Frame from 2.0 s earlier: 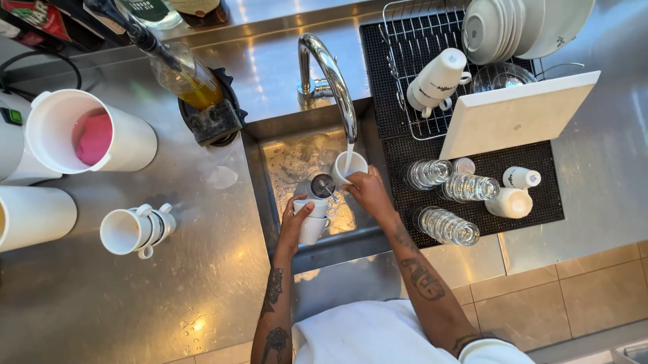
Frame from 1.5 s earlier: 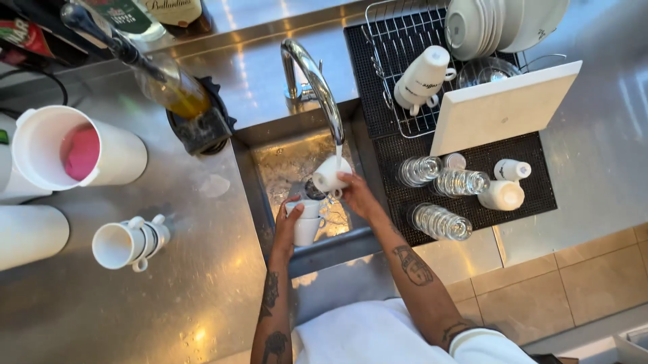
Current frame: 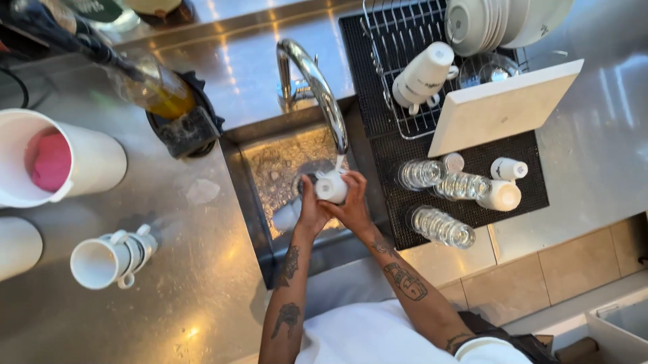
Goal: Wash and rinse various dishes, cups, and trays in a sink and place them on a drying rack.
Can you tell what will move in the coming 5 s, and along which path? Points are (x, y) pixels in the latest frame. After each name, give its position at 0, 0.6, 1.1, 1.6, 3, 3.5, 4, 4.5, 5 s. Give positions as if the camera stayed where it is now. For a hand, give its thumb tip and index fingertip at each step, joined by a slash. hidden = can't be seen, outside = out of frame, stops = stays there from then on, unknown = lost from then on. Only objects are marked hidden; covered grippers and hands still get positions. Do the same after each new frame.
white coffee cup: (330, 187) (333, 195) (323, 214) (328, 182) (461, 212) stops
white coffee cup: (297, 209) (297, 209) (297, 209) hidden (319, 201) (327, 179) (329, 172) (355, 191) (413, 258)
white coffee cup: (285, 218) (285, 218) (285, 218) (285, 218) (285, 218) (285, 218) (280, 211) (317, 196) (340, 180)
left hand: (311, 178)/(337, 180) (346, 211)/(331, 178) (329, 202)/(322, 197) (344, 203)/(320, 169) (331, 213)/(320, 209) (336, 195)/(325, 192) (279, 213)/(283, 208) (320, 197)/(306, 189) (319, 174)/(342, 179)
right hand: (321, 207)/(344, 180) (325, 178)/(328, 175) (337, 211)/(328, 201) (326, 176)/(327, 172) (466, 250)/(495, 233) (346, 169)/(330, 174) (347, 165)/(330, 166) (353, 217)/(344, 195) (413, 289)/(412, 275)

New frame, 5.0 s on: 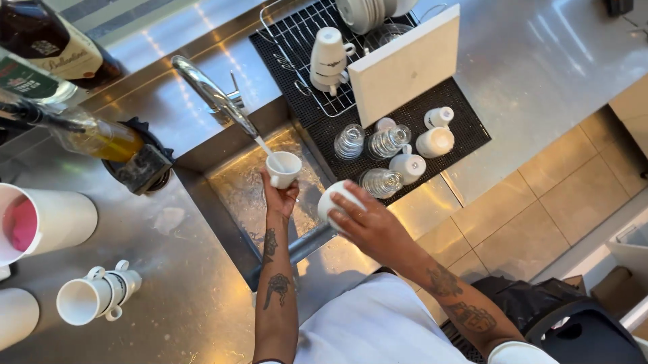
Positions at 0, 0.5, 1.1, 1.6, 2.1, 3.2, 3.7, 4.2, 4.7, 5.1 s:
white coffee cup: (338, 204) (428, 163) (427, 170) (416, 168) (409, 166) stops
white coffee cup: (282, 168) (282, 170) (298, 173) (490, 128) (428, 163) (416, 163) stops
white coffee cup: (81, 301) (81, 301) (81, 301) (81, 301) (81, 301) (257, 178) (300, 187) (283, 179) (274, 173) (253, 191)
white coffee cup: (106, 290) (106, 290) (106, 290) (106, 290) (106, 290) (106, 290) (106, 290) (106, 290) (106, 290) (296, 184)
left hand: (261, 168)/(285, 167) (292, 171)/(268, 165) (314, 191)/(303, 174) (493, 149)/(529, 163) (194, 263)/(158, 290) (255, 196)/(225, 172) (296, 189)/(275, 172) (275, 174)/(276, 175) (254, 168)/(258, 174) (255, 194)/(230, 183)
right hand: (335, 227)/(326, 213) (421, 180)/(437, 150) (425, 172)/(432, 152) (460, 155)/(499, 112) (408, 184)/(427, 147) (265, 160)/(257, 169) (312, 179)/(313, 186) (281, 174)/(283, 174) (290, 167)/(289, 176) (296, 198)/(299, 197)

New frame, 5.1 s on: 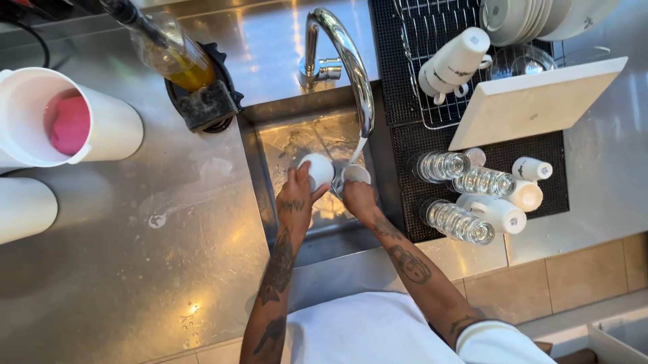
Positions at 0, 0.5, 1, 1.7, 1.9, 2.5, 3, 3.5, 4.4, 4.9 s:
white coffee cup: (316, 171) (343, 163) (347, 155) (301, 176) (294, 182) (297, 187) (300, 188) (294, 191) (269, 189) (285, 196)
white coffee cup: (355, 177) (369, 155) (371, 146) (348, 158) (336, 166) (343, 174) (335, 176) (314, 186) (289, 190) (309, 200)
white coffee cup: (351, 188) (351, 188) (351, 188) (351, 188) (351, 188) (351, 188) (351, 188) (351, 188) (341, 181) (340, 73)
left hand: (328, 184)/(306, 162) (337, 164)/(330, 148) (341, 160)/(335, 142) (310, 187)/(284, 166) (306, 193)/(279, 174) (293, 185)/(289, 179) (312, 205)/(286, 180) (284, 195)/(294, 180) (248, 198)/(275, 177) (279, 196)/(294, 187)
right hand: (347, 188)/(349, 188) (364, 152)/(364, 155) (364, 154)/(364, 148) (351, 153)/(349, 147) (332, 179)/(335, 171) (348, 159)/(348, 160) (331, 180)/(338, 170) (319, 194)/(309, 184) (346, 196)/(342, 171) (342, 99)/(348, 66)

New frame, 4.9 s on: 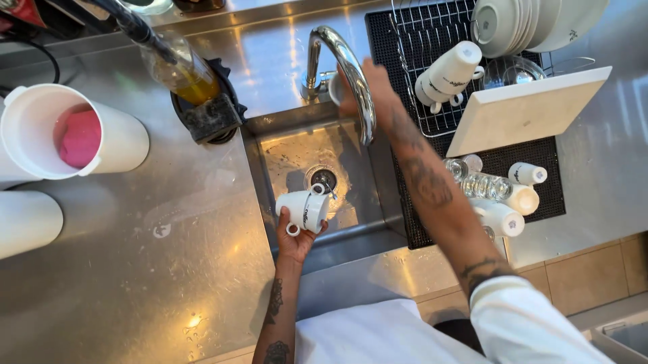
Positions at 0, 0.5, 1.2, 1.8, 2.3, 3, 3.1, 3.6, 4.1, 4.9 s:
white coffee cup: (291, 207) (295, 218) (296, 220) (296, 223) (293, 217) (280, 207) (281, 211) (281, 230) (311, 246) (298, 276)
white coffee cup: (314, 211) (318, 222) (319, 223) (319, 227) (318, 216) (306, 205) (308, 210) (310, 230) (338, 250) (331, 274)
white coffee cup: (339, 89) (343, 119) (348, 160) (351, 183) (343, 210) (324, 203) (325, 209) (327, 229) (354, 248) (350, 270)
left hand: (284, 208)/(298, 199) (289, 218)/(301, 207) (290, 219)/(301, 215) (292, 221)/(301, 218) (296, 212)/(280, 208) (270, 219)/(293, 202) (270, 219)/(289, 202) (279, 239)/(282, 225) (307, 254)/(321, 239) (308, 286)/(297, 248)
right hand: (343, 113)/(347, 83) (370, 84)/(346, 53) (329, 181)/(351, 145) (337, 195)/(358, 181) (346, 192)/(338, 209) (362, 156)/(358, 158) (357, 109)/(354, 110) (349, 200)/(339, 185) (371, 238)/(364, 242) (352, 275)/(343, 246)

